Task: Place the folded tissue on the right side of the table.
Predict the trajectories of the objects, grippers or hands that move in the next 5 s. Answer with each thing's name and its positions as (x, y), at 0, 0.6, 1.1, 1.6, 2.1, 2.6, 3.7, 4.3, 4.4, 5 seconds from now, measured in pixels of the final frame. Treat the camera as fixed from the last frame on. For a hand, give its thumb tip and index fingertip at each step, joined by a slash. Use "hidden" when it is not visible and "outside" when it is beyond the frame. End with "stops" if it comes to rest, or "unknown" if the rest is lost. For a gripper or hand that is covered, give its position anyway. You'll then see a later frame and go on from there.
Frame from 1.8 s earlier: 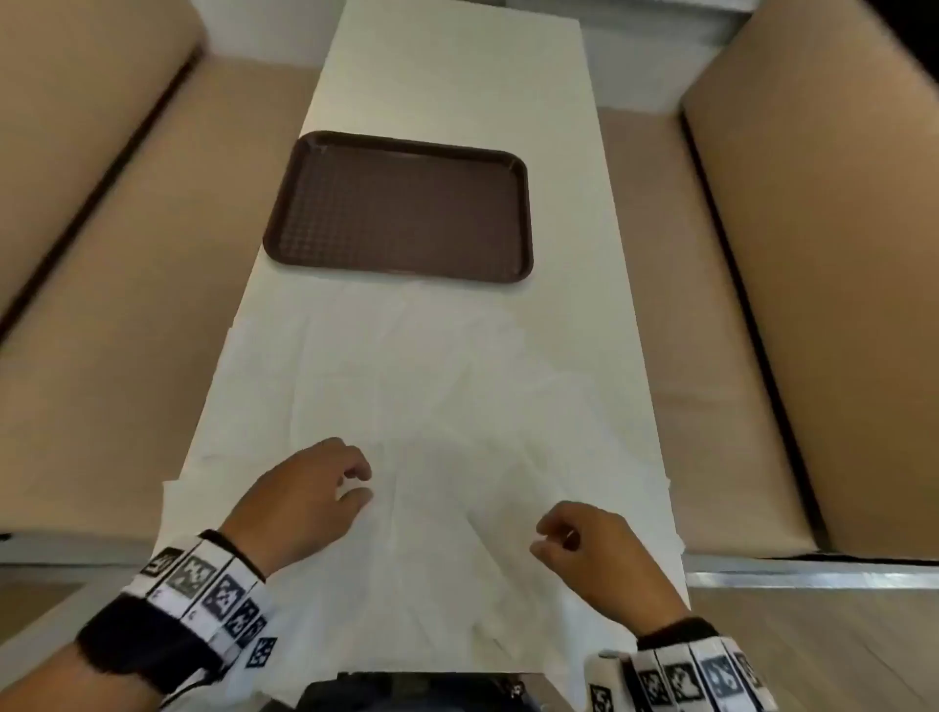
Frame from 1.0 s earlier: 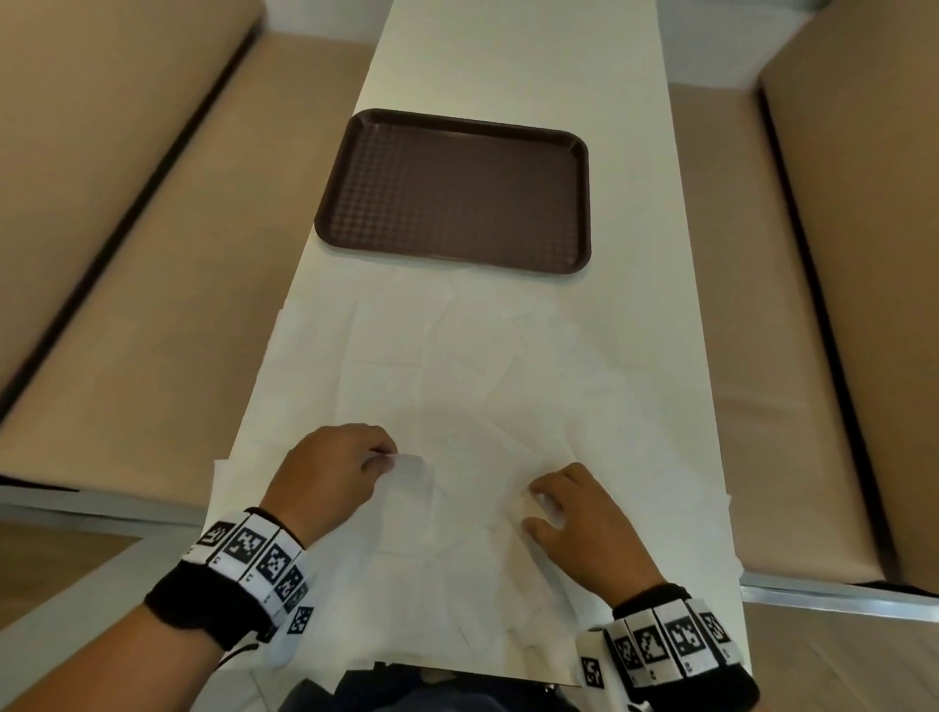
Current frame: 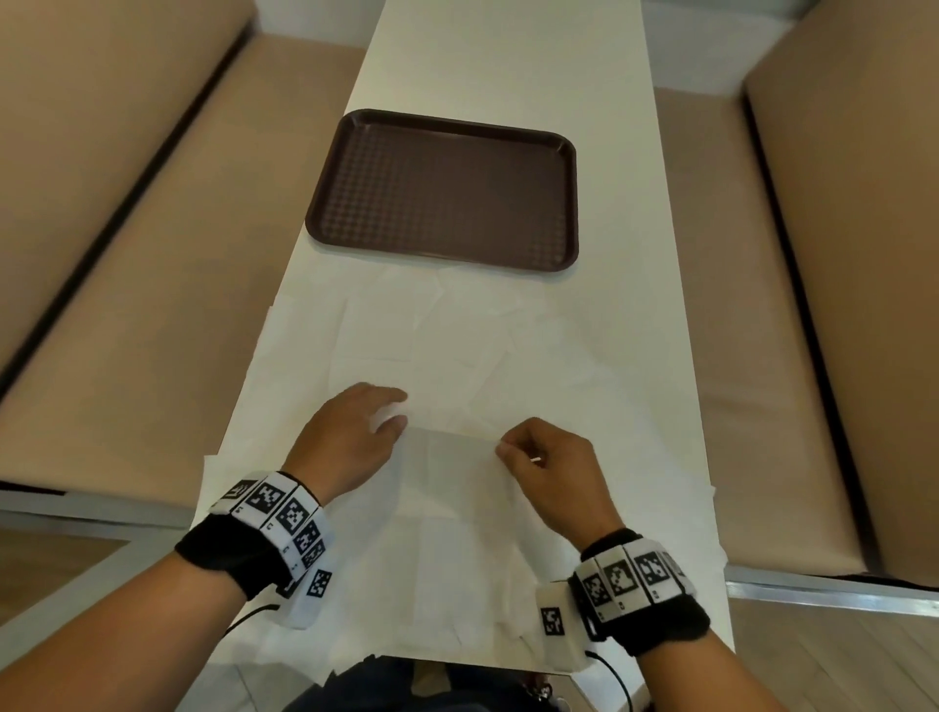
white paper tissue: (443, 514) (471, 467) (517, 444) (535, 427) (511, 421) (556, 388) (641, 309) (630, 306) stops
left hand: (402, 413)/(410, 397) (454, 411)/(455, 415) (461, 444)/(431, 381) (476, 405)/(478, 391) (488, 394)/(506, 381) (534, 368)/(551, 342) (391, 456)/(389, 425) (414, 526)/(393, 473) (415, 524)/(392, 465) (387, 431)/(387, 430)
right hand: (502, 445)/(502, 453) (517, 454)/(513, 434) (558, 423)/(556, 400) (555, 408)/(553, 384) (521, 413)/(549, 374) (582, 386)/(570, 384) (664, 308)/(672, 299) (625, 334)/(646, 314) (594, 359)/(604, 337) (507, 413)/(512, 394)

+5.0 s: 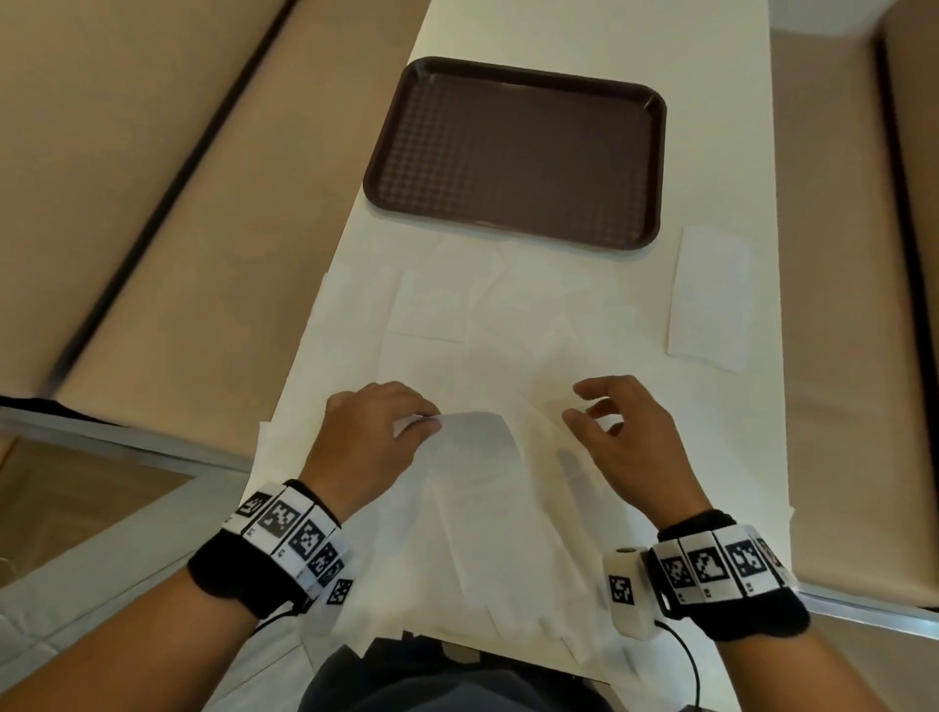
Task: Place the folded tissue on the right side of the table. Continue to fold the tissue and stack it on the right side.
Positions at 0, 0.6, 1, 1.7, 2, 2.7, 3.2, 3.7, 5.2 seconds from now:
white paper tissue: (472, 506) (502, 418) (512, 417) (556, 374) (626, 393) (674, 392) (721, 301) (724, 296) (731, 290)
left hand: (438, 416)/(438, 415) (458, 347)/(465, 343) (454, 319)/(458, 306) (477, 338)/(488, 329) (605, 322)/(596, 388) (678, 371)/(679, 350) (539, 420)/(543, 386) (531, 421)/(535, 391) (519, 398)/(507, 364)
right hand: (568, 410)/(574, 388) (579, 470)/(558, 430) (586, 438)/(656, 346) (632, 397)/(642, 394) (653, 406)/(660, 395) (693, 360)/(686, 377) (736, 292)/(734, 293) (747, 272)/(787, 259) (604, 348)/(606, 376)

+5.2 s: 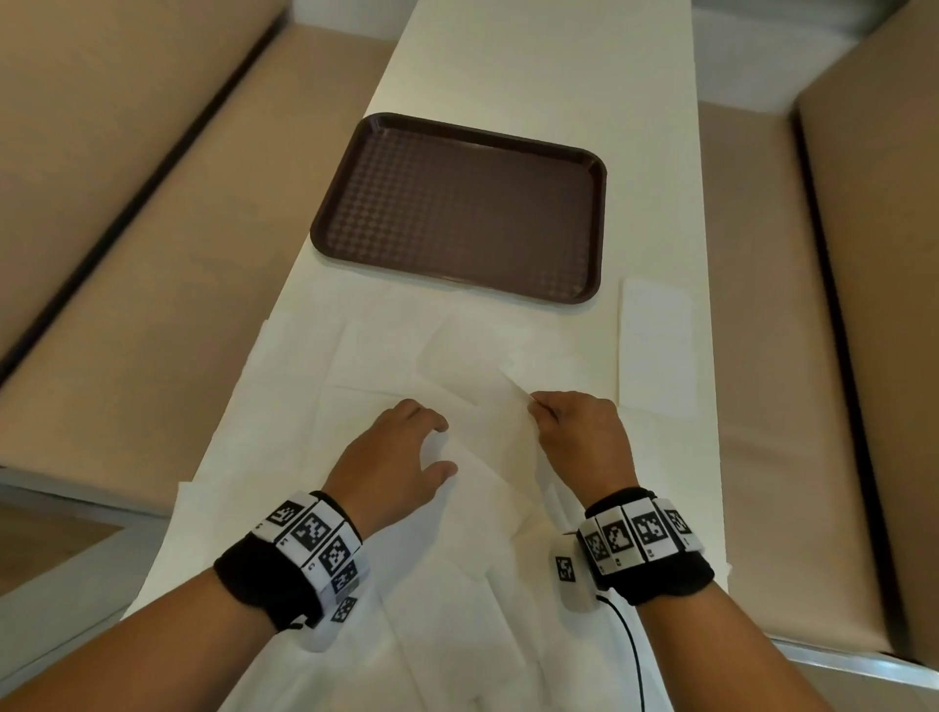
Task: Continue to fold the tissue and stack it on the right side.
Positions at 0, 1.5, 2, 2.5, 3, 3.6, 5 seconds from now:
white paper tissue: (514, 440) (487, 452) (479, 433) (486, 472) (551, 540) (571, 431) (666, 348)
left hand: (457, 457)/(447, 419) (457, 406)/(463, 386) (439, 373)/(452, 360) (412, 414)/(439, 408) (460, 493)/(495, 482) (527, 432)/(565, 386) (296, 454)/(325, 410)
right hand: (543, 404)/(545, 432) (589, 477)/(553, 409) (544, 459)/(537, 421) (580, 430)/(576, 410) (602, 462)/(586, 473) (623, 415)/(589, 407) (683, 325)/(720, 306)

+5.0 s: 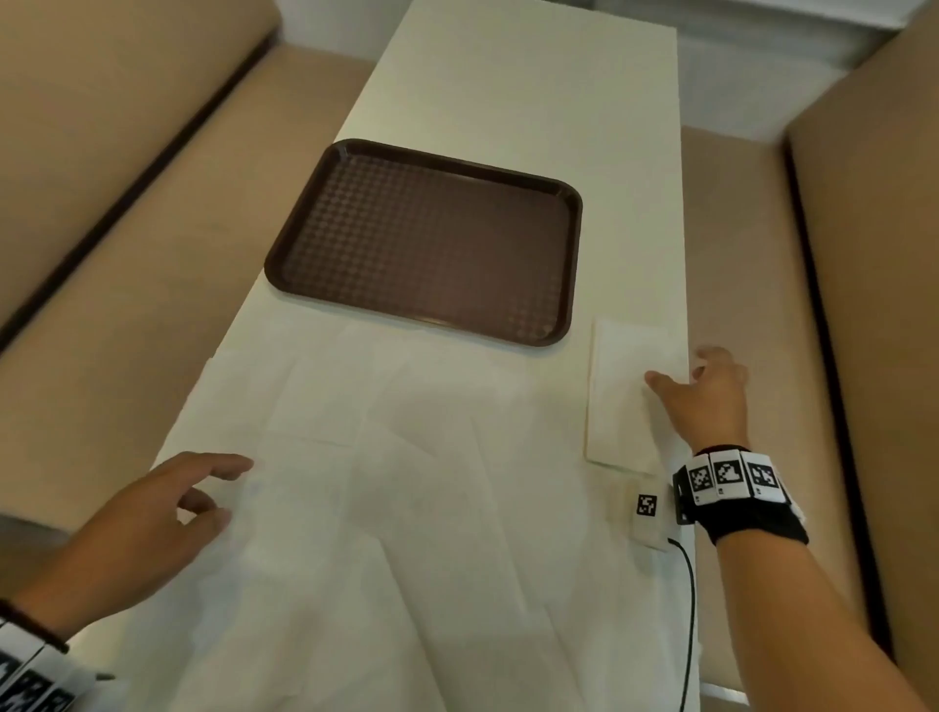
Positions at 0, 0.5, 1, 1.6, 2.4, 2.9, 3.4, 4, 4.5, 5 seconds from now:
white paper tissue: hidden hidden (250, 624) (250, 624) (189, 613) (351, 535) (452, 561) (522, 496) (620, 403) (622, 392)
left hand: (219, 517)/(251, 470) (163, 619)/(175, 523) (241, 568)/(235, 468) (222, 558)/(220, 543) (197, 523)/(212, 521) (336, 451)/(346, 458) (423, 498)/(418, 424) (513, 451)/(513, 382) (410, 475)/(415, 429) (358, 519)/(366, 470)
right hand: (650, 373)/(690, 352) (606, 388)/(621, 359) (500, 446)/(508, 414) (426, 533)/(419, 503) (396, 525)/(397, 500) (384, 561)/(398, 481) (476, 524)/(467, 513) (557, 474)/(547, 458) (648, 389)/(641, 387) (648, 366)/(650, 362)

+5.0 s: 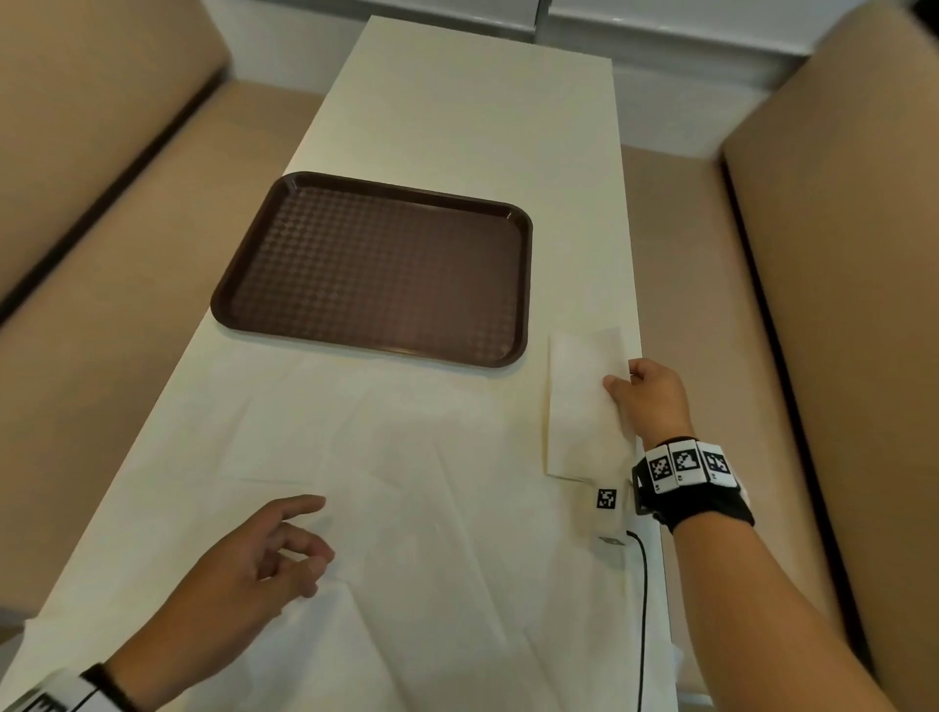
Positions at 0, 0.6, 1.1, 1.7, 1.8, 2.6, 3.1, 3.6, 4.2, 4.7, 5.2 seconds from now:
white paper tissue: hidden hidden (252, 497) (258, 494) (250, 492) (230, 575) (286, 624) (325, 559) (371, 545) (343, 576) (389, 557)
left hand: (319, 562)/(326, 509) (272, 566)/(282, 527) (253, 496)/(285, 447) (281, 499)/(294, 499) (278, 501)/(278, 503) (257, 549)/(245, 532) (284, 560)/(272, 543) (298, 513)/(284, 497) (350, 574)/(365, 518) (330, 549)/(364, 513) (363, 496)/(382, 488)
right hand: (609, 379)/(610, 375) (554, 407)/(596, 388) (503, 449)/(538, 421) (428, 542)/(453, 511) (419, 550)/(441, 517) (399, 501)/(380, 500) (354, 558)/(346, 515) (429, 509)/(403, 510) (391, 522)/(380, 490) (357, 544)/(363, 497) (404, 539)/(406, 492)

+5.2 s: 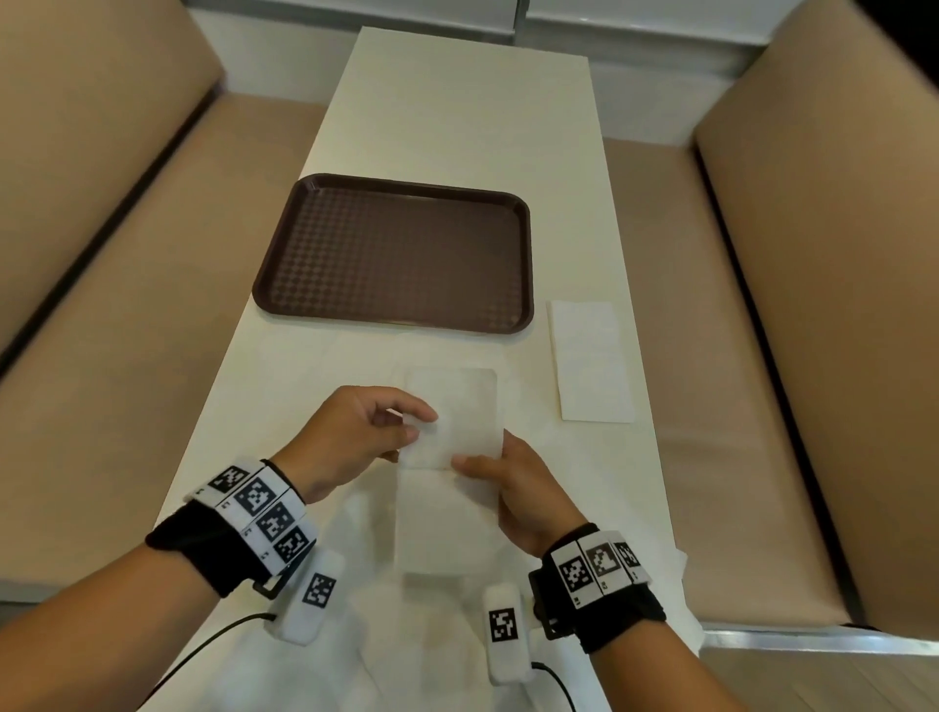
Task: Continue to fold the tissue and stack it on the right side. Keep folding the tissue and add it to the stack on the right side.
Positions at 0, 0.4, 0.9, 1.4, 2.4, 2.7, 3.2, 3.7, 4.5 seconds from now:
white paper tissue: (448, 470) (467, 458) (593, 362) stops
white paper tissue: hidden hidden hidden hidden (358, 454) (371, 467) (410, 469) (424, 470) (410, 422)
left hand: (416, 432)/(434, 421) (441, 424)/(463, 408) (356, 470)/(370, 440) (326, 514)/(338, 485) (359, 524)/(379, 485) (362, 462)/(376, 459) (389, 429)/(409, 426) (425, 508)/(413, 450) (372, 432)/(400, 413)
right hand: (454, 463)/(449, 430) (485, 453)/(475, 429) (607, 367)/(601, 356) (618, 356)/(615, 356) (519, 405)/(528, 387) (488, 446)/(488, 420) (457, 478)/(455, 434) (437, 494)/(442, 464) (391, 472)/(399, 434)

